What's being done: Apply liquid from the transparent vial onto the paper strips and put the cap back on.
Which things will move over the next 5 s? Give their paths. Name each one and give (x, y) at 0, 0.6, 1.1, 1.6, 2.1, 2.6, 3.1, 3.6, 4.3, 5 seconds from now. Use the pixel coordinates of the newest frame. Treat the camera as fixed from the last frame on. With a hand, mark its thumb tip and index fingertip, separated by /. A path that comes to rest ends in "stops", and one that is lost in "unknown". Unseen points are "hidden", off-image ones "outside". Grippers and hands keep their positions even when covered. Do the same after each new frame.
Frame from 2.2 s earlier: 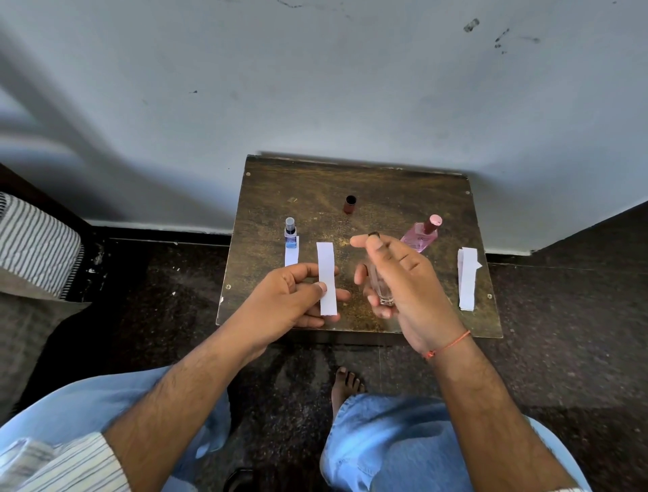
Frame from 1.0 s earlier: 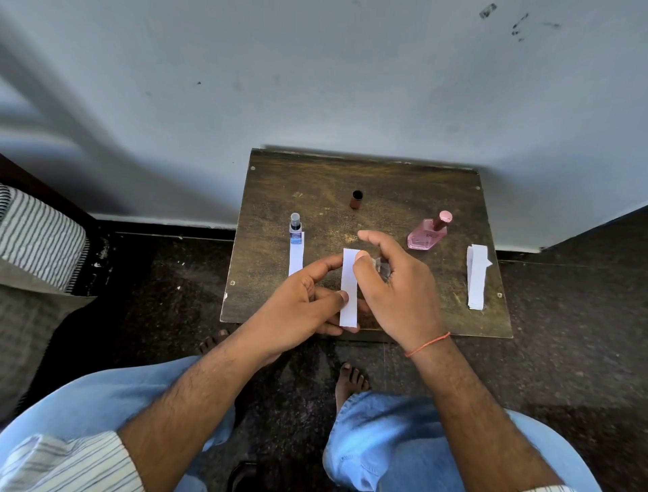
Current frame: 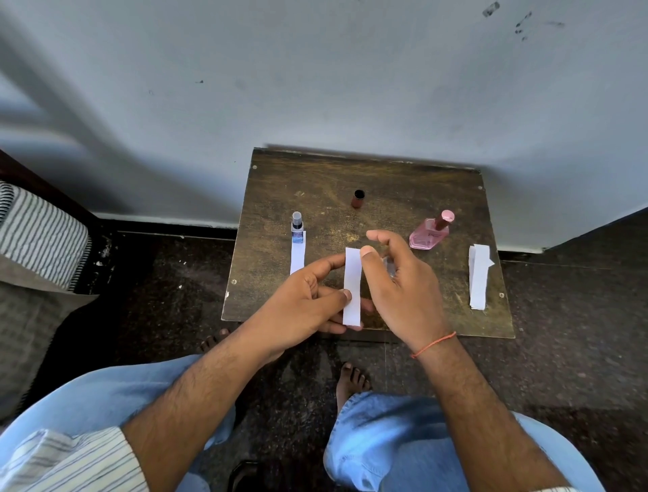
clear glass vial: (390, 267) (400, 264) (408, 261) (409, 274) (418, 284) (413, 305) (391, 309) (379, 312) (398, 285) (368, 236)
white paper strip: (352, 286) (353, 286) (349, 283) (355, 293) (357, 272) (358, 264) (361, 259) (357, 264) stops
left hand: (349, 292)/(359, 254) (349, 291)/(358, 256) (346, 289)/(355, 271) (348, 298)/(363, 292) (340, 267)/(342, 259) (342, 256)/(345, 258) (341, 264)/(347, 254) (332, 270)/(340, 237) (327, 289)/(352, 254) (325, 299)/(353, 276)
right hand: (370, 248)/(369, 233) (380, 239)/(378, 246) (374, 254)/(376, 253) (373, 261)/(373, 266) (382, 274)/(381, 281) (378, 286)/(380, 288) (365, 282)/(362, 285) (354, 292)/(350, 295) (384, 291)/(390, 288) (370, 245)/(375, 220)

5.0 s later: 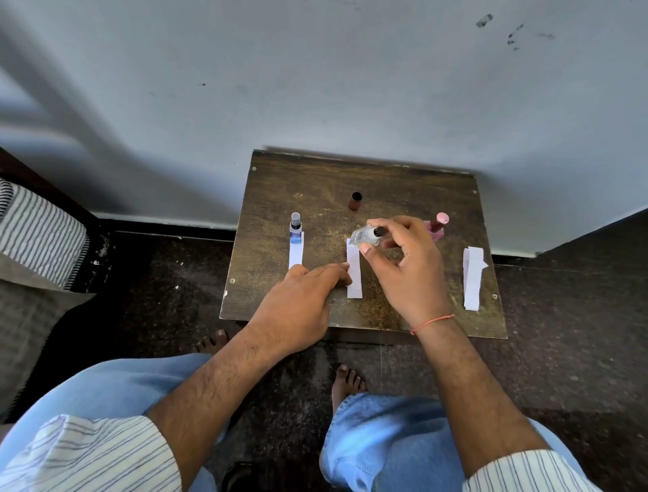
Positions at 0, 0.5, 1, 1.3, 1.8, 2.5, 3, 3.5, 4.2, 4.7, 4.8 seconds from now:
metallic pink cap: (355, 201) (355, 201) (355, 201) (355, 201) (355, 201) (355, 201) (355, 200) (358, 175) (375, 215) (369, 225) (368, 224)
left hand: (322, 299)/(350, 276) (319, 300)/(348, 279) (320, 300)/(349, 278) (322, 299)/(350, 277) (318, 305)/(356, 278) (323, 301)/(356, 278) (308, 291)/(339, 266) (306, 291)/(338, 264) (316, 289)/(347, 262) stops
right hand: (366, 246)/(371, 222) (364, 239)/(362, 216) (368, 242)/(360, 216) (366, 244)/(359, 217) (366, 244)/(362, 217) (380, 194)/(377, 171) (352, 210)/(352, 192) (358, 186)/(358, 173) (367, 227)/(367, 209) (356, 228)/(358, 222) (357, 227)/(360, 224)

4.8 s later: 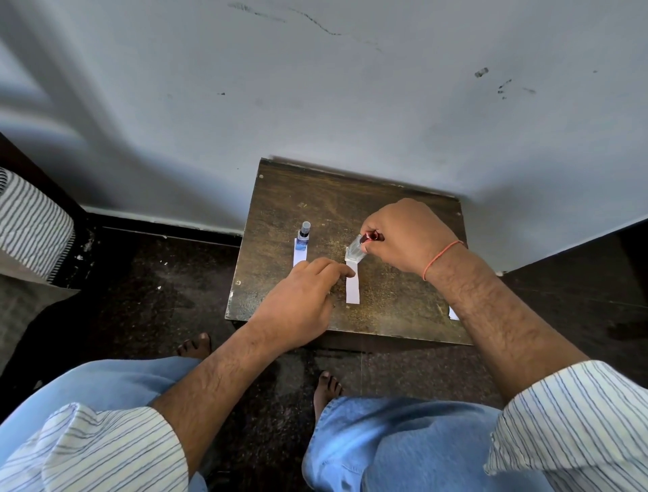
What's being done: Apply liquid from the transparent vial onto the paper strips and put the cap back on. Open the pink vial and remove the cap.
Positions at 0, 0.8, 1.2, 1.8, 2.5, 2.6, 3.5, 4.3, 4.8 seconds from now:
pink glass vial: (419, 251) (419, 251) (419, 251) (417, 251) (374, 289) (368, 290) (363, 297) (365, 295) (366, 292)
metallic pink cap: (434, 238) (434, 238) (434, 238) (432, 238) (383, 271) (377, 274) (400, 245) (402, 223) (404, 225)
left hand: (320, 293)/(348, 270) (324, 292)/(349, 271) (340, 294)/(359, 276) (366, 296)/(379, 284) (375, 305)/(371, 270) (371, 304)/(368, 286) (366, 315)/(366, 297) (366, 311)/(368, 291) (367, 309)/(368, 289)
right hand: (361, 239)/(363, 236) (365, 250)/(372, 197) (443, 262)/(473, 243) (416, 261)/(430, 231) (376, 297)/(376, 272) (372, 299)/(372, 275) (401, 255)/(397, 240) (395, 227)/(400, 219) (400, 259)/(401, 235)

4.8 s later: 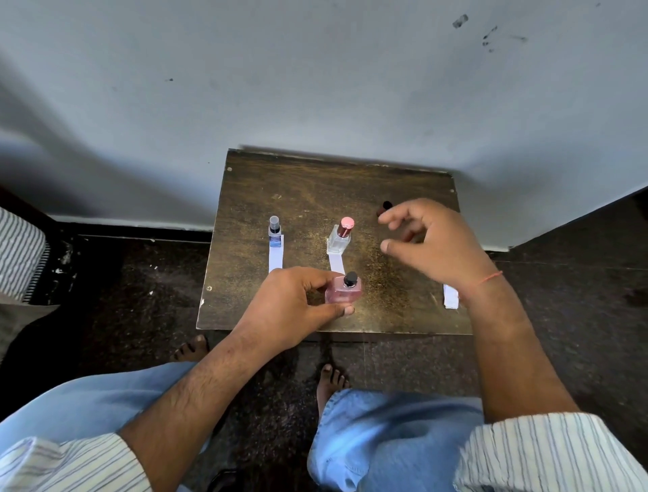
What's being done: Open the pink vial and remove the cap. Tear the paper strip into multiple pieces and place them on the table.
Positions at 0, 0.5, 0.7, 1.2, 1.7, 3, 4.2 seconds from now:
pink glass vial: (343, 290) (348, 286) (380, 268) (403, 238) stops
bunch of white paper strips: (451, 294) (451, 294) (451, 294) (451, 294) (466, 281) (399, 338) (473, 298)
left hand: (347, 307)/(348, 285) (353, 307)/(352, 287) (355, 305)/(349, 266) (353, 305)/(350, 271) (354, 306)/(351, 271) (360, 292)/(384, 320) (350, 345)/(367, 355)
right hand: (384, 248)/(382, 222) (351, 297)/(346, 269) (381, 276)/(376, 250) (401, 245)/(403, 219) (435, 266)/(457, 265) (369, 286)/(375, 291) (409, 272)/(404, 271)

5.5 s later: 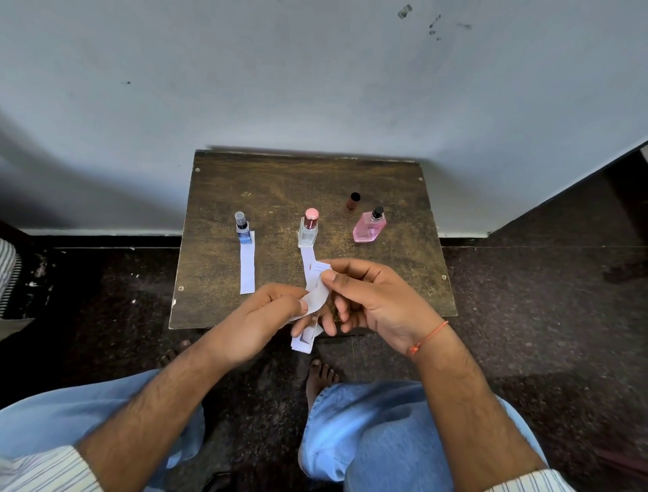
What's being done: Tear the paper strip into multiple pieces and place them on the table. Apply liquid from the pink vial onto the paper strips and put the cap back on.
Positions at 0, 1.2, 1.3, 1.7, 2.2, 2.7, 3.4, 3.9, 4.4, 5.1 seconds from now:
pink glass vial: (369, 227) (369, 227) (369, 227) (369, 227) (369, 227) (369, 227) (366, 228) (367, 246) (344, 272) (339, 261)
bunch of white paper strips: (315, 304) (431, 257) (432, 257) (427, 260) (422, 265) (420, 267) (415, 262) (410, 258) stops
white paper strip: (314, 297) (310, 283) (308, 274) (292, 273) (295, 281) (295, 280) (298, 284) (300, 286) (304, 289) (308, 292)
left hand: (307, 305)/(304, 339) (310, 289)/(330, 306) (308, 290)/(328, 294) (297, 280)/(314, 285) (292, 278)/(315, 294) (293, 277)/(315, 295) (295, 281)/(313, 302) (297, 282)/(314, 304) (302, 285)/(311, 310) (308, 285)/(299, 314)
right hand: (323, 278)/(316, 279) (440, 263)/(441, 262) (440, 261)/(444, 259) (429, 271)/(429, 277) (425, 278)/(437, 291) (423, 247)/(425, 251) (366, 232)/(368, 223) (349, 244)/(343, 228) (353, 218)/(330, 265) (318, 251)/(339, 276)

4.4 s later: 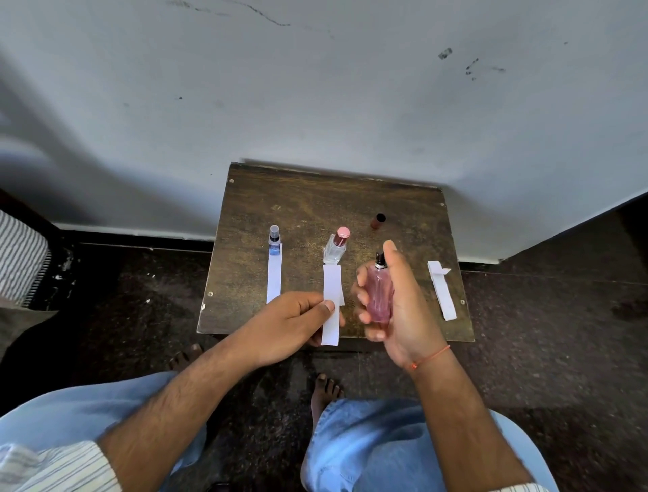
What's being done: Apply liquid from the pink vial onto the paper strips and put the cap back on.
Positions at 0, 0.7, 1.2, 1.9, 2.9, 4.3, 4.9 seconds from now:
pink glass vial: (379, 292) (371, 281) (377, 279) (383, 264) (409, 254) (410, 311) (421, 302)
white paper strip: (331, 304) (336, 307) (332, 304) (335, 305) (343, 305) (361, 291) (361, 292)
left hand: (329, 300)/(337, 326) (336, 300)/(325, 328) (333, 295)/(337, 321) (334, 299)/(351, 313) (343, 313)/(350, 264) (361, 298)/(353, 263) (361, 289)/(350, 273)
right hand: (388, 241)/(362, 284) (350, 269)/(367, 295) (353, 263)/(370, 294) (364, 249)/(372, 260) (398, 245)/(396, 235) (369, 324)/(387, 311) (380, 312)/(403, 298)

